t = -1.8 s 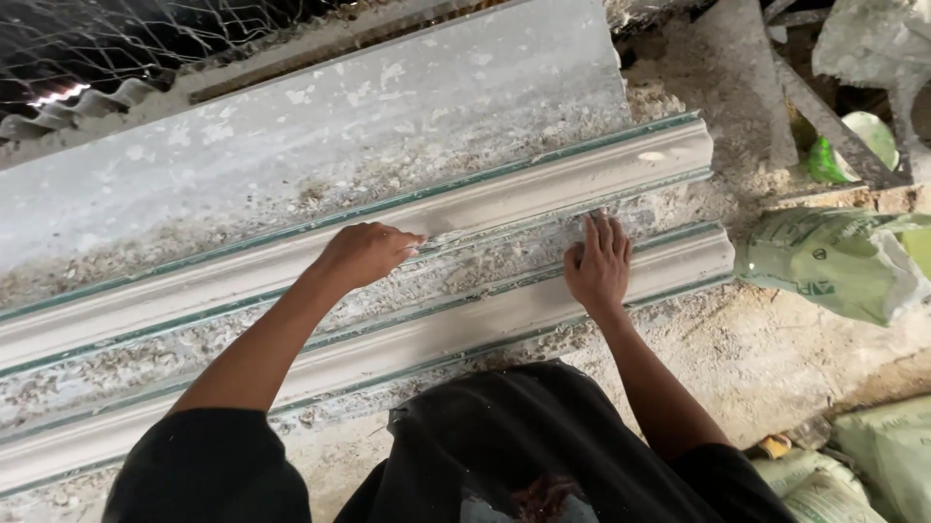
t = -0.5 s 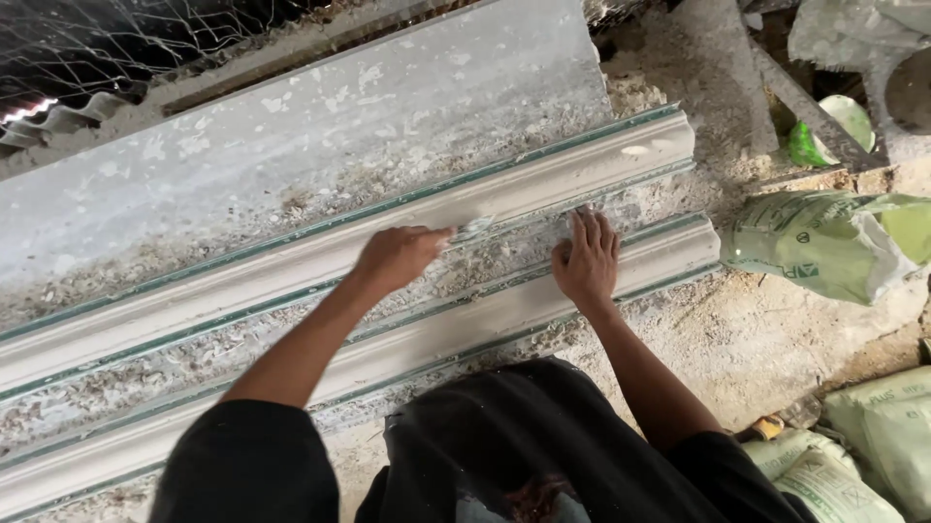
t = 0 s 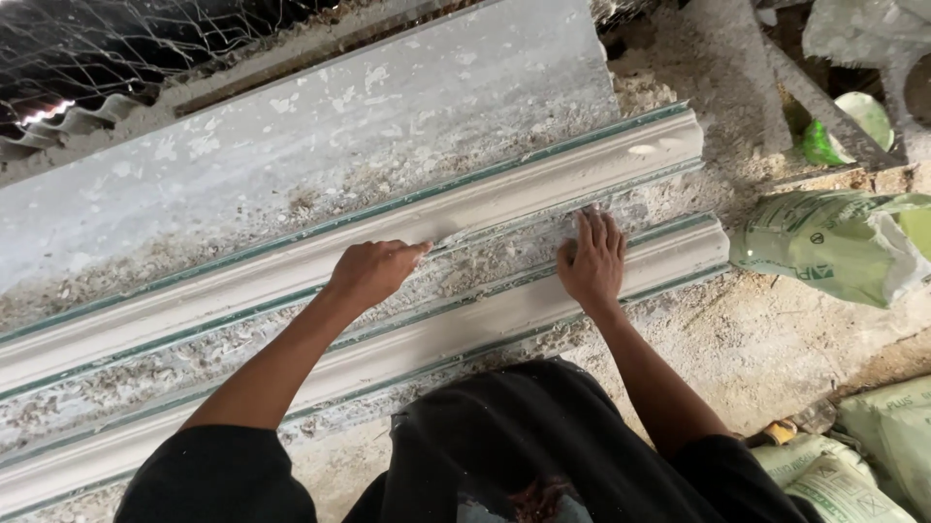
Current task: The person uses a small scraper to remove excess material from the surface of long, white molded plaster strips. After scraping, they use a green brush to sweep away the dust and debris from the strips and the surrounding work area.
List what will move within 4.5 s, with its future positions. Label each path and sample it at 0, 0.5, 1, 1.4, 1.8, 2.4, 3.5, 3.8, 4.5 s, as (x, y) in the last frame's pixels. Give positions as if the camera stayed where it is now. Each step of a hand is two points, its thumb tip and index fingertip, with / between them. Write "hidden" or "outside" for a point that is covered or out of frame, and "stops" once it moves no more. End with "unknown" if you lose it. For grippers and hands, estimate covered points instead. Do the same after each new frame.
small metal scraper with purple handle: (435, 245) (451, 238) (435, 241) (415, 260) (430, 263) (454, 253) (448, 242) (494, 225) (450, 260)
left hand: (416, 264)/(429, 246) (431, 252)/(448, 239) (413, 256)/(429, 242) (377, 282)/(401, 258) (397, 278)/(415, 260) (422, 271)/(437, 252) (428, 257)/(441, 244) (475, 238)/(478, 239) (417, 278)/(435, 259)
right hand: (568, 240)/(583, 210) (566, 240)/(584, 210) (609, 231)/(630, 199) (611, 230)/(630, 200) (610, 234)/(630, 200) (606, 233)/(623, 202) (602, 239)/(624, 206) (599, 241)/(623, 207) (590, 241)/(618, 207)

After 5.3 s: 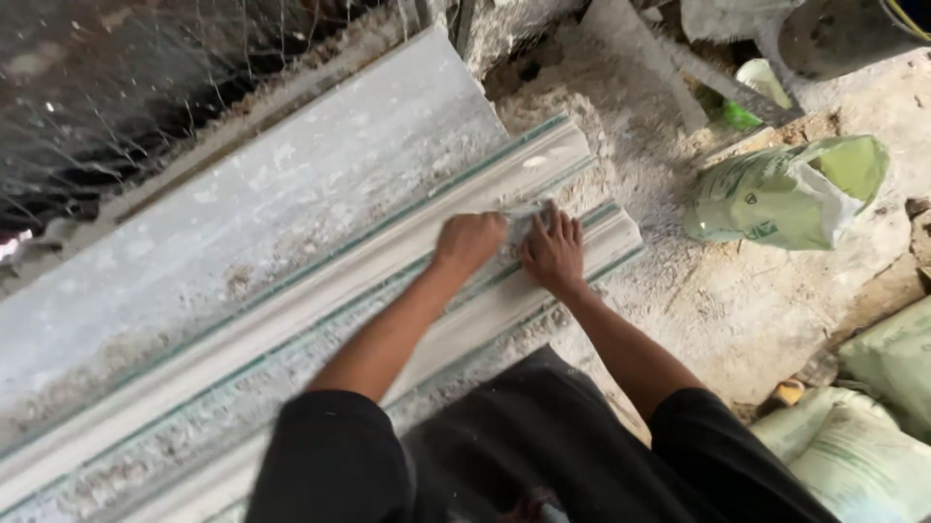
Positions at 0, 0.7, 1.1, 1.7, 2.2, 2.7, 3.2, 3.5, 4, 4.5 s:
small metal scraper with purple handle: (512, 218) (541, 201) (583, 173) (596, 166) (508, 190) (528, 184) (515, 193) (467, 246) (482, 292) (472, 359)
left hand: (489, 226)/(487, 229) (508, 223)/(512, 216) (548, 198)/(550, 192) (564, 191)/(563, 183) (489, 214)/(482, 210) (511, 210)/(507, 194) (498, 213)/(491, 211) (459, 276)/(445, 260) (489, 301)/(470, 290) (486, 370)/(467, 357)
right hand: (525, 245)/(537, 212) (597, 203)/(612, 170) (598, 200)/(611, 170) (599, 197)/(611, 171) (596, 194)/(607, 165) (594, 195)/(602, 175) (587, 194)/(592, 173) (575, 187)/(581, 193) (580, 185)/(588, 193) (575, 253)/(588, 249)

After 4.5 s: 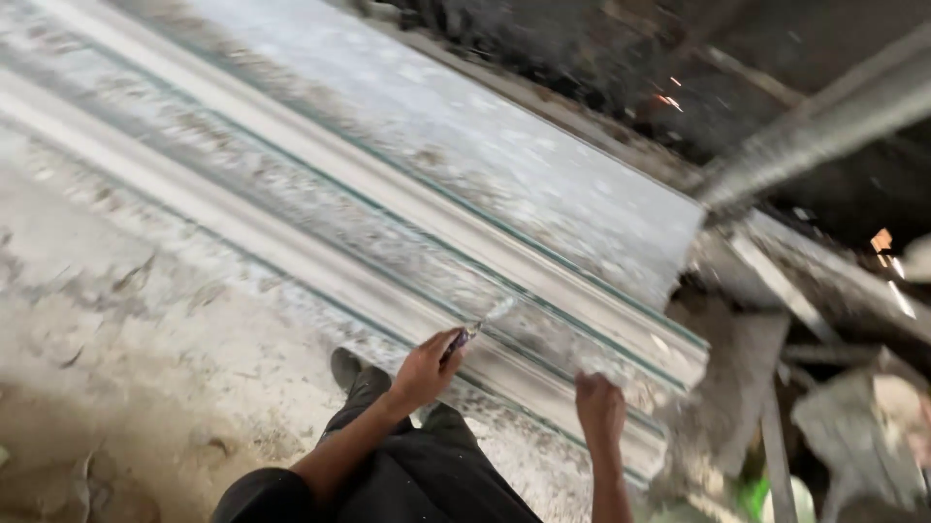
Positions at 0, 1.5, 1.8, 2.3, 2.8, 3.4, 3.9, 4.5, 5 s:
small metal scraper with purple handle: (473, 331) outside outside outside outside outside outside stops
left hand: (460, 350)/(458, 329) outside outside outside outside outside outside outside outside
right hand: (580, 373)/(587, 383) outside outside outside outside outside outside outside outside

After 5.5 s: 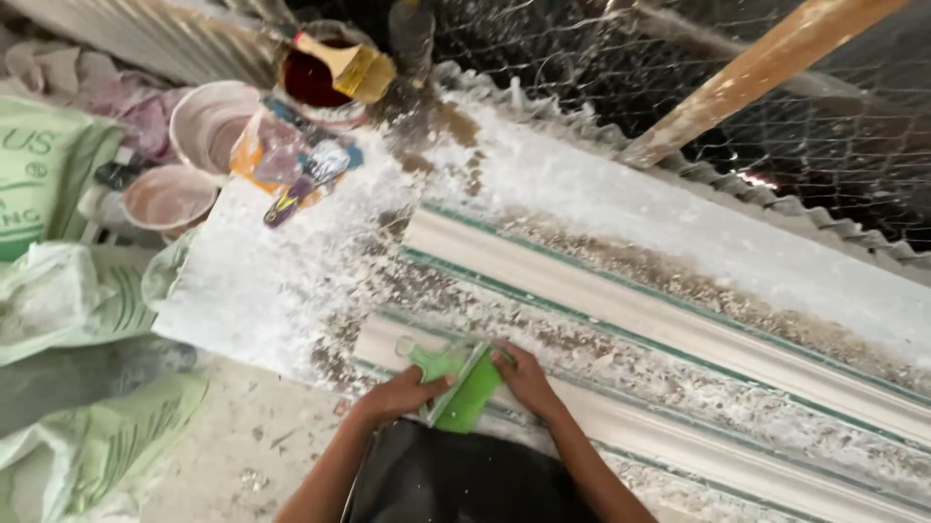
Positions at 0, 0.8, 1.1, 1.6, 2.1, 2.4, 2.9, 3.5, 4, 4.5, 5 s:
green hand brush: (457, 382) (352, 287) (379, 298) (322, 251) (388, 204) (405, 198) (413, 170) (355, 241) (467, 202) (511, 203) (523, 225)
left hand: (453, 380)/(441, 379) (352, 310)/(345, 278) (384, 329)/(393, 297) (321, 273)/(315, 250) (369, 213)/(374, 197) (378, 198)/(379, 188) (404, 188)/(405, 185) (353, 246)/(338, 237) (463, 202)/(455, 211) (508, 212)/(496, 222) (522, 253)/(540, 213)
right hand: (494, 356)/(493, 342) (514, 367)/(522, 346) (516, 365)/(525, 345) (516, 367)/(526, 345) (516, 366)/(525, 347) (516, 368)/(525, 348) (516, 366)/(523, 348) (518, 365)/(528, 347) (521, 366)/(532, 349) (545, 361)/(560, 343) (619, 300)/(625, 288)

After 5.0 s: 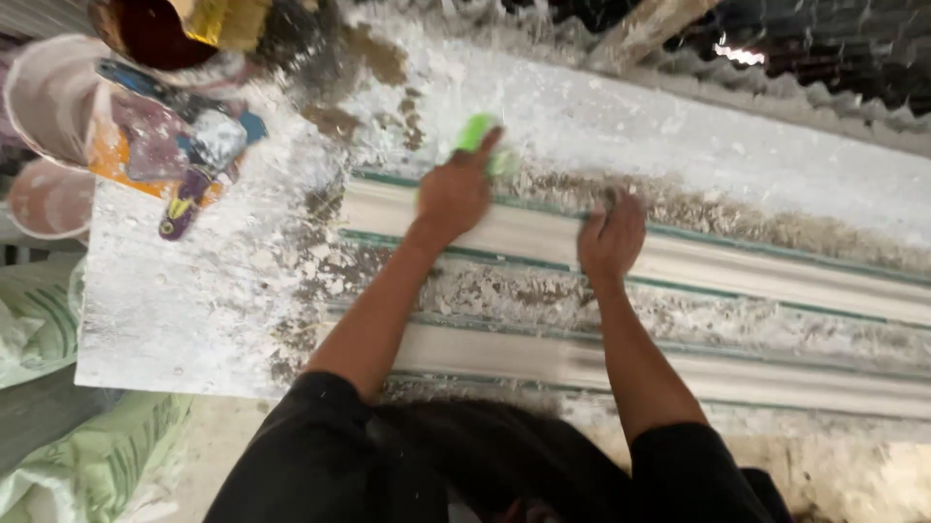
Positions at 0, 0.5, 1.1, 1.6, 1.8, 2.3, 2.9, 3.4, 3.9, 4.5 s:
green hand brush: (479, 148) (432, 117) (294, 41) (367, 10) (497, 79) (275, 138) (285, 192) (468, 252) (422, 282) (436, 338)
left hand: (484, 177)/(495, 125) (455, 142)/(446, 95) (297, 88)/(280, 38) (356, 40)/(347, 1) (499, 114)/(494, 110) (301, 138)/(274, 125) (306, 224)/(300, 211) (483, 274)/(454, 248) (451, 290)/(417, 261) (431, 321)/(433, 323)
right hand: (599, 206)/(603, 190) (598, 204)/(608, 187) (593, 209)/(603, 190) (595, 206)/(605, 190) (592, 204)/(604, 188) (580, 192)/(590, 174) (541, 179)/(545, 158) (544, 234)/(548, 203) (530, 345)/(523, 317) (525, 353)/(515, 326)

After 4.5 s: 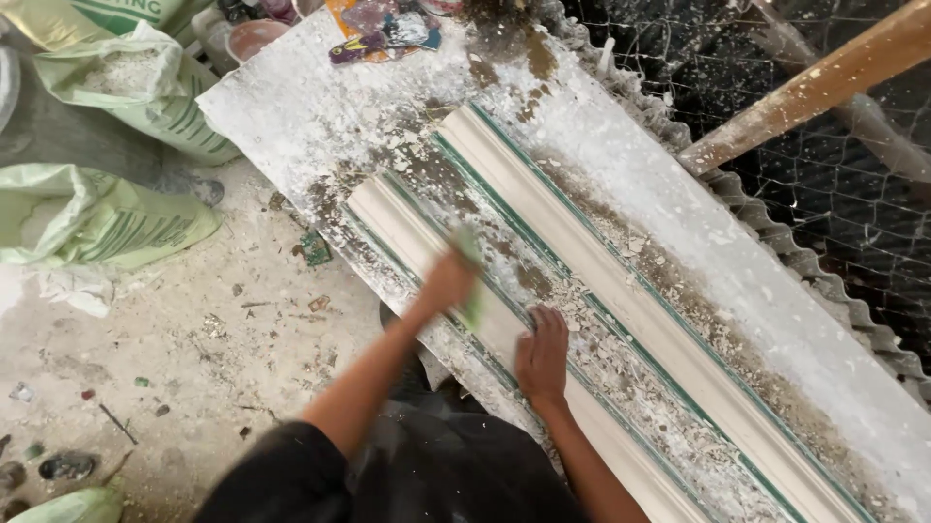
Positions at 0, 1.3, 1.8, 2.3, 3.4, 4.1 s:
green hand brush: (467, 276) (318, 153) (299, 142) (280, 144) (400, 277) (439, 338)
left hand: (477, 258)/(472, 267) (286, 152)/(317, 143) (275, 142)/(286, 138) (238, 164)/(273, 151) (393, 315)/(402, 263) (422, 375)/(449, 314)
right hand: (525, 333)/(532, 309) (496, 327)/(526, 314) (490, 325)/(523, 312) (491, 323)/(524, 310) (492, 328)/(526, 316) (496, 333)/(521, 321)

